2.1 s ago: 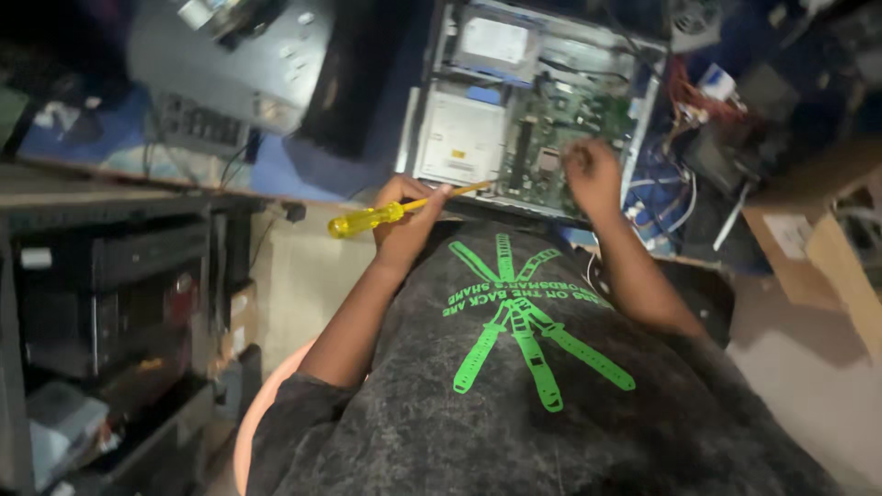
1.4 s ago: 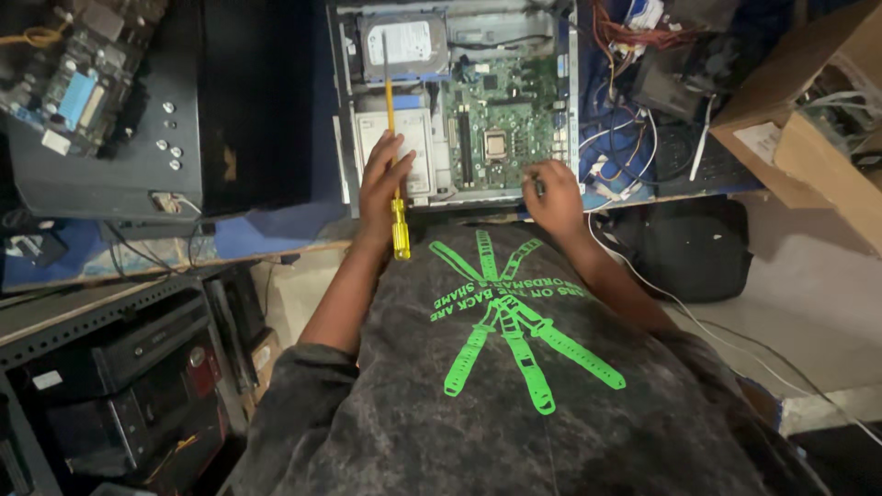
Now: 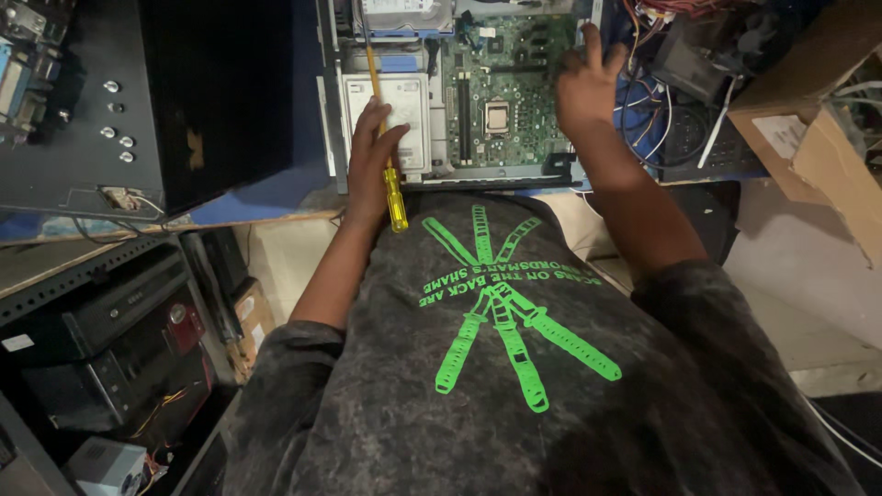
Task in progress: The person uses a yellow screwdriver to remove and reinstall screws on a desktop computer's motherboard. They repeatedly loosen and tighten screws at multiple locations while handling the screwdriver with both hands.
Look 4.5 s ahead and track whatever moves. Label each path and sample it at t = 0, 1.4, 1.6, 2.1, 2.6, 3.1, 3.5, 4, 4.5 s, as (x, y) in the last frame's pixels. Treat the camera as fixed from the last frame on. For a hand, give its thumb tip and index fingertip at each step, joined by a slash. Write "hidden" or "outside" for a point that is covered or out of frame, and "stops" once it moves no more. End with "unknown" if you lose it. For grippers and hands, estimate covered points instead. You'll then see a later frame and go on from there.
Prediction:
yellow screwdriver: (382, 121) (380, 127) (381, 129) (383, 134) (385, 136) (385, 135) (385, 135) (382, 134) (389, 142)
left hand: (398, 128)/(405, 106) (393, 121)/(395, 96) (396, 123)/(397, 99) (395, 124)/(397, 102) (399, 127)/(408, 112) (401, 129)/(409, 110) (402, 132)/(413, 119) (398, 152)/(412, 126) (398, 161)/(413, 135)
right hand: (561, 76)/(564, 70) (569, 72)/(568, 62) (567, 74)/(563, 62) (555, 133)/(557, 128) (544, 131)/(552, 120) (546, 135)/(548, 127) (550, 136)/(552, 129) (540, 165)/(547, 156) (608, 110)/(615, 98)

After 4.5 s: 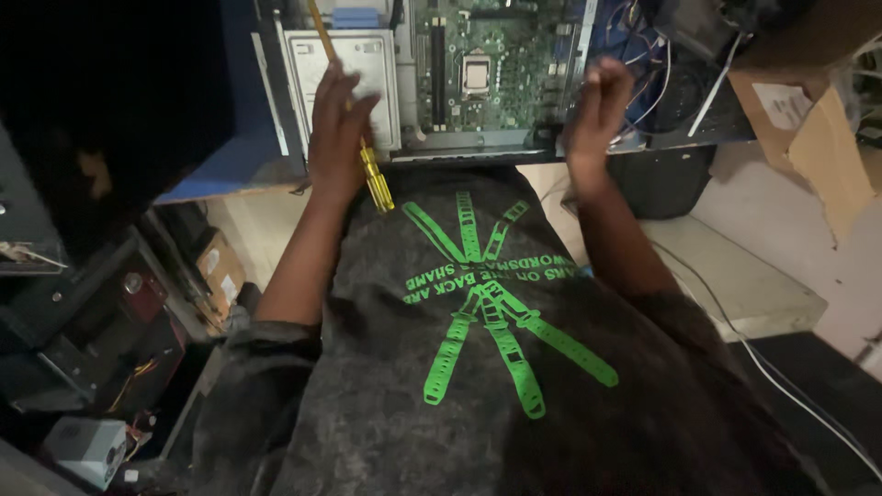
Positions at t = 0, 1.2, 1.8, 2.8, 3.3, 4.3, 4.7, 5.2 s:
yellow screwdriver: (349, 102) (351, 98) (353, 91) (343, 92) (349, 90) (347, 83) (351, 78) (357, 78)
open desktop computer case: (434, 48) (431, 58) (439, 54) (440, 16) (445, 16) (439, 24) (444, 38) (440, 41)
left hand: (361, 124)/(376, 95) (367, 113)/(376, 92) (374, 97)/(377, 81) (364, 119)/(371, 104) (375, 119)/(379, 102) (367, 110)/(371, 95) (372, 93)/(372, 84) (374, 90)/(375, 82)
right hand: (600, 66)/(608, 52) (586, 56)/(590, 46) (577, 51)/(572, 51) (574, 72)/(572, 65) (580, 76)/(580, 67) (573, 63)/(571, 57) (515, 96)/(522, 79) (442, 164)/(431, 119)

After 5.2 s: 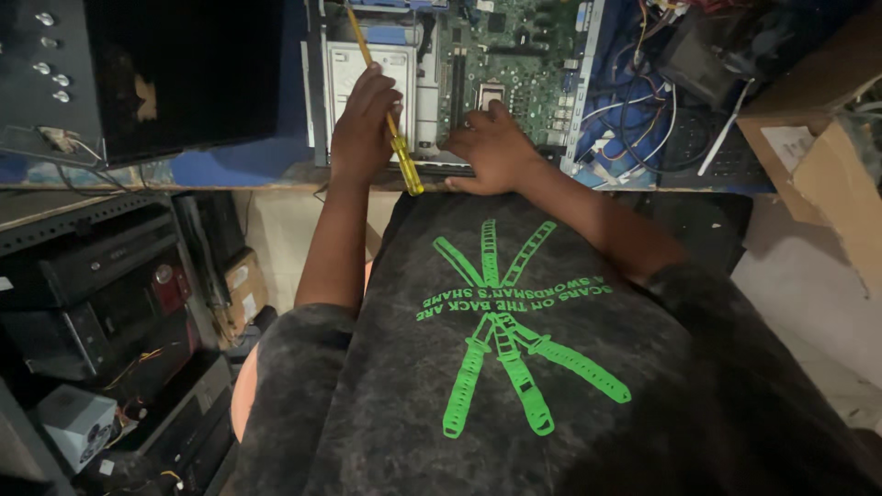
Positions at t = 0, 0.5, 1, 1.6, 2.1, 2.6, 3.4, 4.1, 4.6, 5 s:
yellow screwdriver: (382, 94) (381, 92) (380, 89) (379, 98) (369, 100) (365, 86) (468, 109) (542, 189) (541, 195) (536, 195)
left hand: (396, 106)/(397, 99) (397, 103)/(398, 94) (396, 103)/(398, 93) (391, 110)/(395, 101) (387, 112)/(391, 100) (382, 109)/(386, 91) (472, 175)/(497, 136) (410, 208)/(406, 153) (402, 203)/(403, 158) (399, 204)/(398, 157)
right hand: (453, 184)/(448, 143) (445, 140)/(433, 104) (446, 129)/(433, 103) (505, 191)/(543, 200) outside unknown

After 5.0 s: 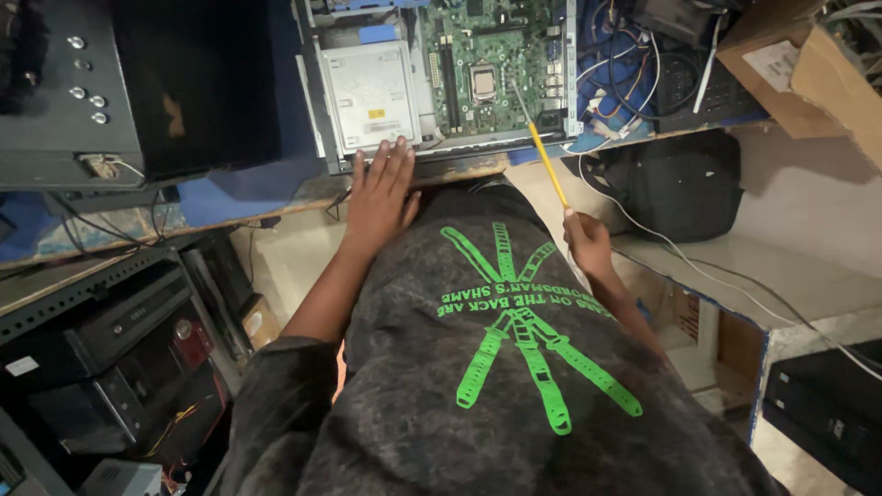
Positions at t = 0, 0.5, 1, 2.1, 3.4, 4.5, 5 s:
yellow screwdriver: (546, 163) (538, 160) (532, 161) (546, 166) (536, 157) (552, 146) (533, 123)
open desktop computer case: (438, 61) (438, 61) (438, 61) (438, 61) (438, 61) outside outside
left hand: (416, 197)/(409, 148) (413, 198)/(410, 149) (415, 190)/(410, 145) (426, 198)/(422, 147) (418, 187)/(420, 149) (396, 102)/(399, 83) (394, 73)/(392, 50)
right hand: (569, 208)/(568, 233) (558, 203)/(561, 229) (557, 199)/(563, 225) (564, 204)/(566, 228) (557, 199)/(561, 224) (561, 189)/(563, 216) (549, 168)/(555, 194)

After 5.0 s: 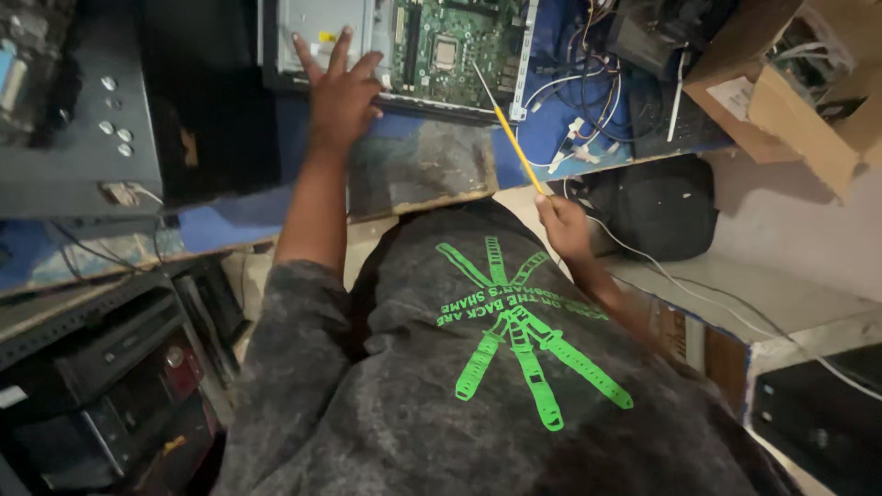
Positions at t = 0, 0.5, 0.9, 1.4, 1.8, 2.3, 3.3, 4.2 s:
yellow screwdriver: (520, 152) (455, 136) (401, 197) (388, 237) (414, 219) (423, 197) (434, 182) (401, 181)
grey power supply with wires: hidden outside outside outside outside outside hidden (550, 168)
left hand: (389, 107)/(387, 86) (486, 159)/(490, 143) (411, 195)/(410, 185) (409, 242)/(399, 231) (427, 230)/(419, 218) (431, 210)/(421, 195) (448, 194)/(436, 179) (412, 206)/(420, 195)
right hand: (536, 193)/(543, 217) (498, 181)/(503, 180) outside outside outside outside unknown

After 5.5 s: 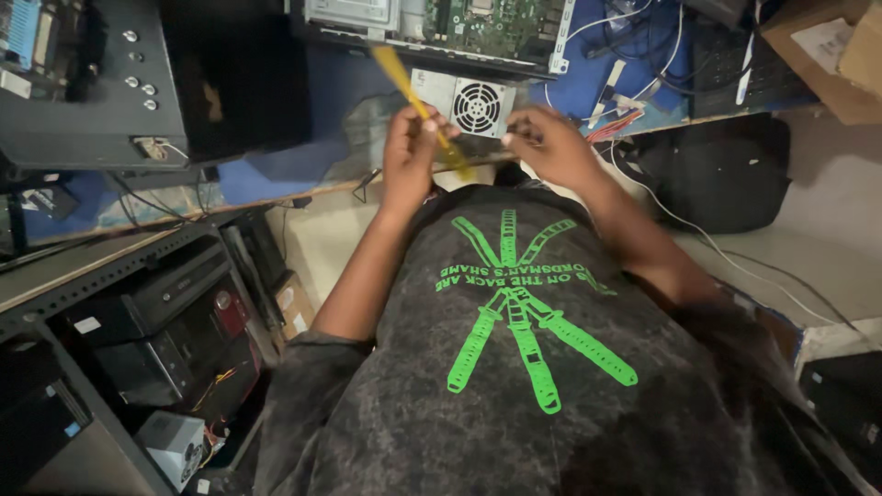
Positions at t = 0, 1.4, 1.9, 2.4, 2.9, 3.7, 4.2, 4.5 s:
yellow screwdriver: (420, 110) (496, 119) (494, 128) (495, 126) (486, 126) (441, 146) hidden hidden
left hand: (433, 120)/(436, 109) (463, 131)/(468, 116) (466, 135)/(472, 117) (468, 136)/(472, 118) (462, 132)/(462, 120) (449, 155)/(446, 105) (463, 169)/(468, 129) (449, 156)/(459, 139)
right hand: (506, 143)/(510, 120) (492, 151)/(498, 120) (487, 157)/(492, 124) (488, 158)/(494, 123) (485, 155)/(472, 126) (441, 154)/(458, 165) (415, 186)/(470, 200) (403, 167)/(415, 185)

